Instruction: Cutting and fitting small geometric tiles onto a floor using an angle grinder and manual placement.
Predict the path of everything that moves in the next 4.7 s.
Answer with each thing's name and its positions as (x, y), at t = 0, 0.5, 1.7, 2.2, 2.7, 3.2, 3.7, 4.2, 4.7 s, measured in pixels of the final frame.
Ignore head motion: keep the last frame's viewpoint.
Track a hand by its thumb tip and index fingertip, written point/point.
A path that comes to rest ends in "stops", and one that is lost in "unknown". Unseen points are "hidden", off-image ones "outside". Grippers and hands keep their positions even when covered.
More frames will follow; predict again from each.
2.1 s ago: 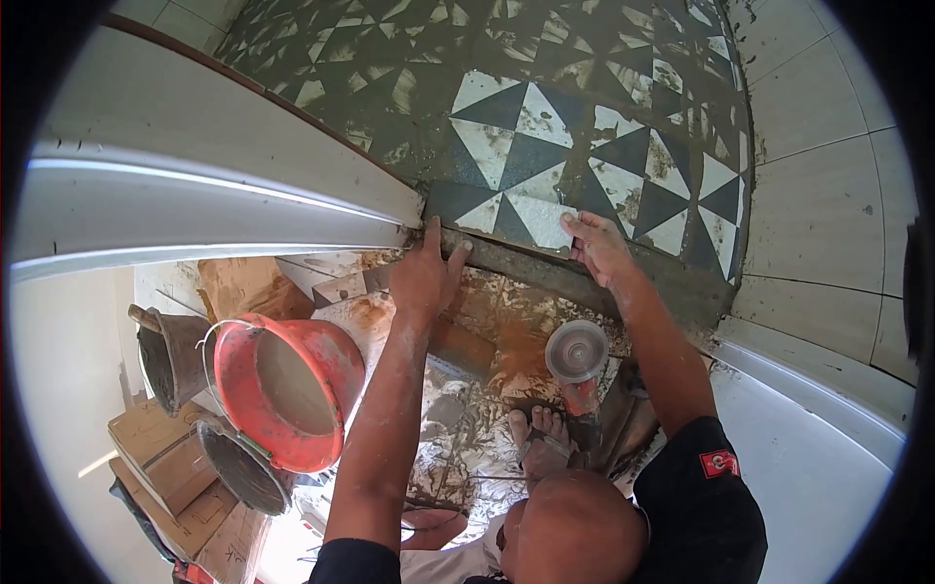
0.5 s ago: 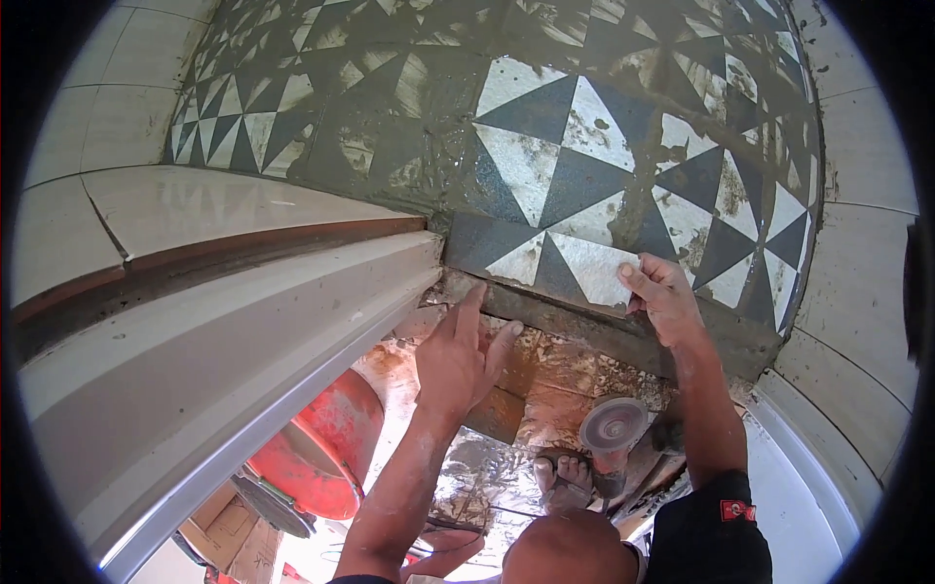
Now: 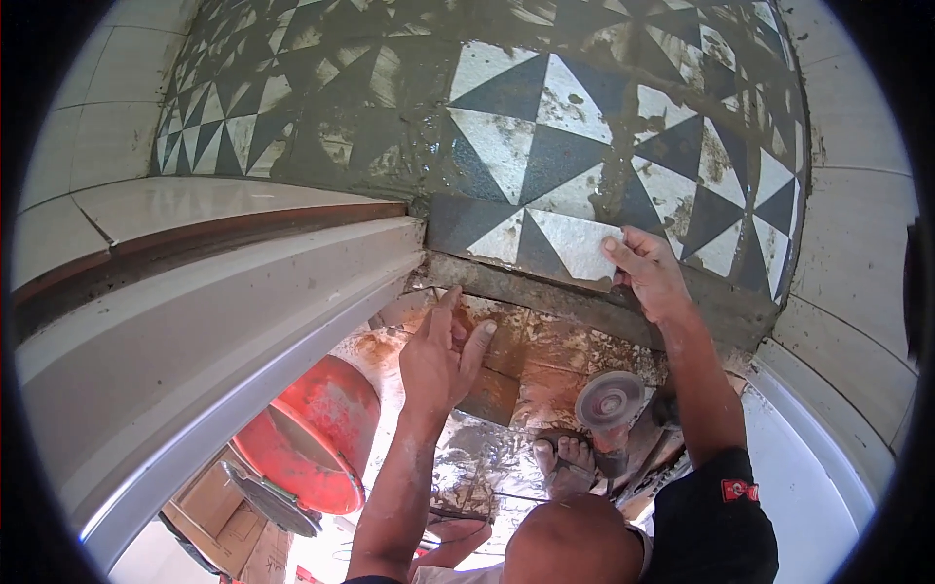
gray and white patterned tile strip: (522, 239) (520, 242) (528, 248) (528, 243) (543, 248) (501, 434) (461, 405) (459, 409) (436, 416)
red angle grinder: (609, 429) (609, 429) (609, 429) (609, 429) (609, 429) (609, 429) (611, 411) (623, 465) (612, 511)
left hand: (487, 329)/(454, 293) (496, 279)/(473, 236) (507, 246)/(513, 212) (504, 253)/(510, 209) (515, 253)/(514, 214) (490, 453)/(485, 435) (451, 410)/(452, 394) (443, 417)/(449, 397) (419, 422)/(422, 403)
right hand: (605, 240)/(600, 253) (602, 247)/(593, 255) (601, 276)/(604, 288) (598, 272)/(601, 286) (617, 277)/(615, 279) (725, 362)/(717, 339) (598, 433)/(626, 396) (635, 472)/(619, 433) (659, 497)/(619, 455)

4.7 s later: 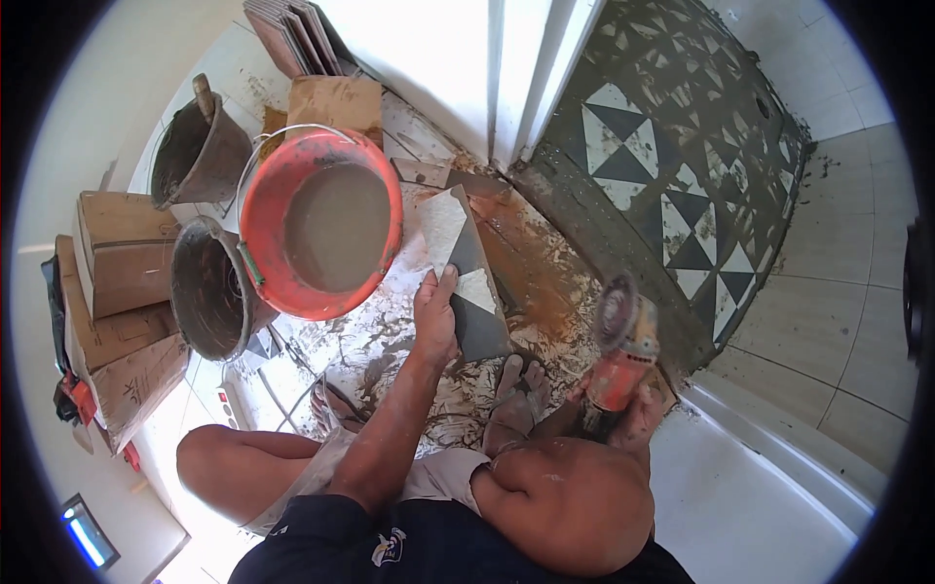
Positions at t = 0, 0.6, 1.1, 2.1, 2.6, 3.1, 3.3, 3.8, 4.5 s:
gray and white patterned tile strip: (465, 273) (470, 277) (463, 276) (475, 245) (472, 238) stops
red angle grinder: (619, 365) (632, 376) (622, 369) (600, 359) (586, 335) (582, 332) stops
left hand: (450, 268)/(457, 259) (454, 271)/(459, 264) (447, 269)/(453, 264) (449, 232)/(454, 252) (449, 228)/(452, 249) stops
right hand: (642, 387)/(605, 358) (659, 388)/(617, 372) (648, 377)/(610, 370) (614, 376)/(599, 355) (595, 360)/(584, 343) stops

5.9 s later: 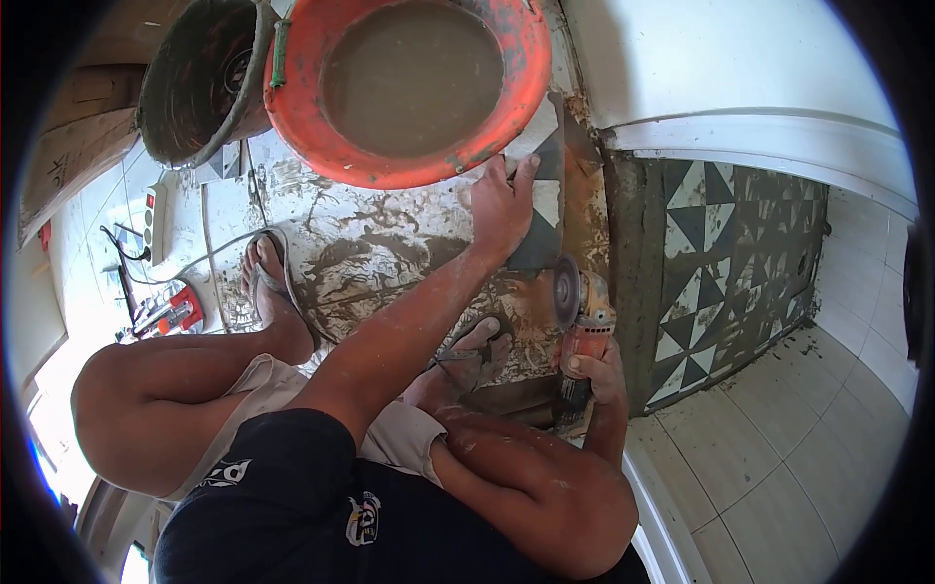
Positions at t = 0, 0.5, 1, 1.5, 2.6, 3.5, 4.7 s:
red angle grinder: (587, 339) (587, 335) (588, 331) (590, 334) (591, 368) stops
right hand: (575, 361)/(570, 336) (575, 357)/(571, 333) (575, 355)/(571, 331) (576, 354)/(571, 333) (612, 374)/(581, 351) (614, 379)/(578, 358) (600, 393)/(580, 362)

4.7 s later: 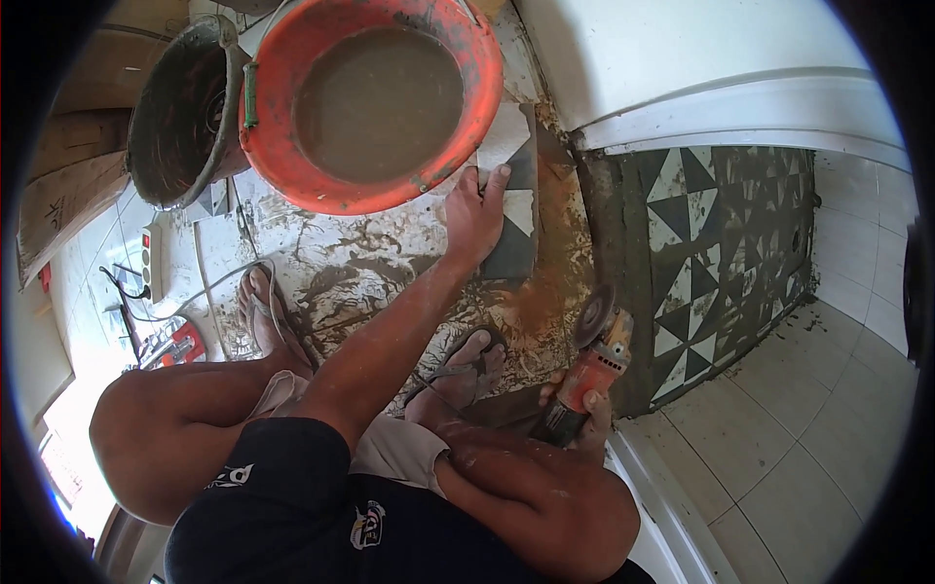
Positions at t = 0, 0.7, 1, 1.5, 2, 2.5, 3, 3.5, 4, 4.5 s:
red angle grinder: (590, 372) (580, 337) (579, 338) (577, 333) (576, 329) (576, 321) (576, 317) (572, 316) (574, 318) (577, 310)
left hand: (504, 168)/(484, 192) (507, 167)/(489, 188) (509, 167)/(491, 186) (510, 167)/(490, 188) (511, 167)/(491, 186) (510, 167)/(492, 184) (511, 168)/(493, 188) (510, 167)/(490, 187) (511, 174)/(494, 166) (514, 173)/(496, 173)
right hand: (595, 393)/(574, 365) (567, 359)/(568, 332) (566, 359)/(566, 331) (563, 354)/(564, 329) (559, 347)/(564, 325) (561, 341)/(564, 317) (559, 339)/(564, 313) (558, 331)/(563, 318) (558, 340)/(563, 315) (563, 329)/(561, 311)

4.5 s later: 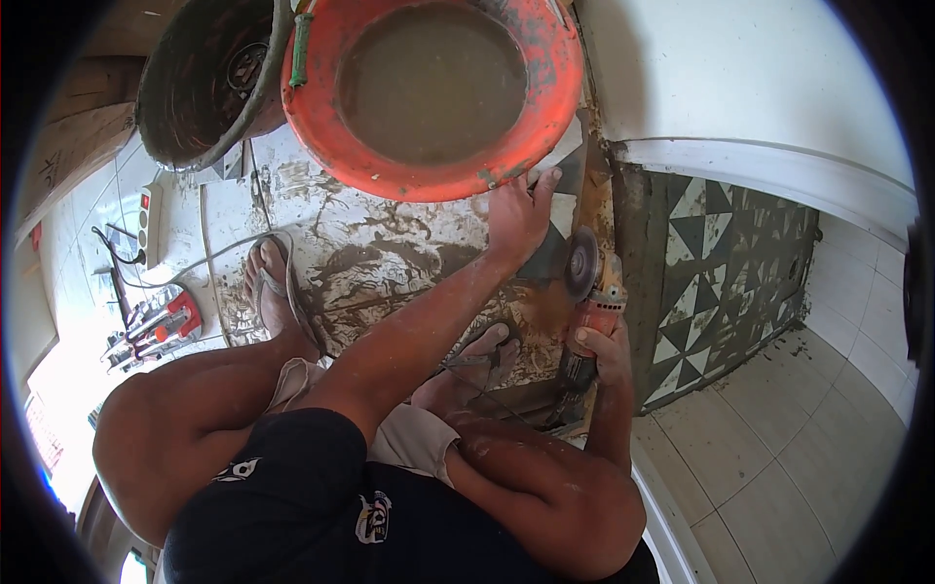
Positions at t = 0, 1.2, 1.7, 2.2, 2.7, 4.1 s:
red angle grinder: (596, 314) (596, 298) (597, 294) (599, 289) (600, 283) (606, 261)
right hand: (582, 332)/(579, 313) (582, 312)/(583, 300) (582, 312)/(582, 297) (585, 307)/(582, 287) (586, 300)/(582, 282) (592, 275)/(589, 255)

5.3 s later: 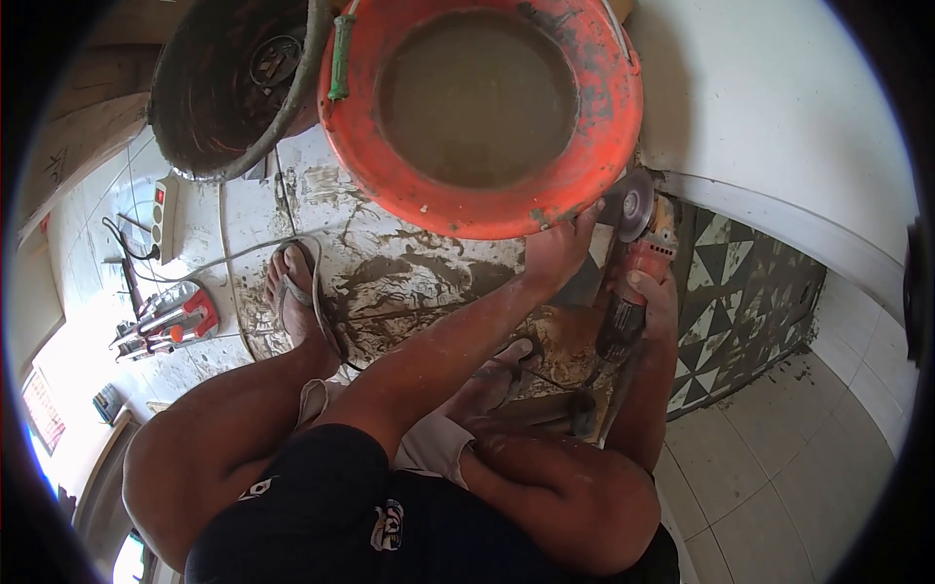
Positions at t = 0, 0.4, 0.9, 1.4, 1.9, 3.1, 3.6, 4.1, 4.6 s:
red angle grinder: (643, 263) (646, 275) (628, 332) (612, 362) (608, 370) (626, 332) (633, 312) (641, 289) (647, 273)
left hand: (602, 204)/(592, 201) (606, 202)/(591, 194) (601, 198)/(589, 187) (604, 202)/(584, 181) (602, 200)/(589, 184) (603, 200)/(586, 184) (601, 202)/(589, 188) (601, 204)/(592, 194) (601, 204)/(592, 197)
right hand: (635, 276)/(633, 251) (638, 288)/(631, 266) (616, 345)/(619, 324) (600, 375)/(599, 353) (594, 383)/(596, 365) (611, 340)/(615, 322) (620, 322)/(618, 303) (632, 299)/(626, 280) (640, 283)/(634, 262)

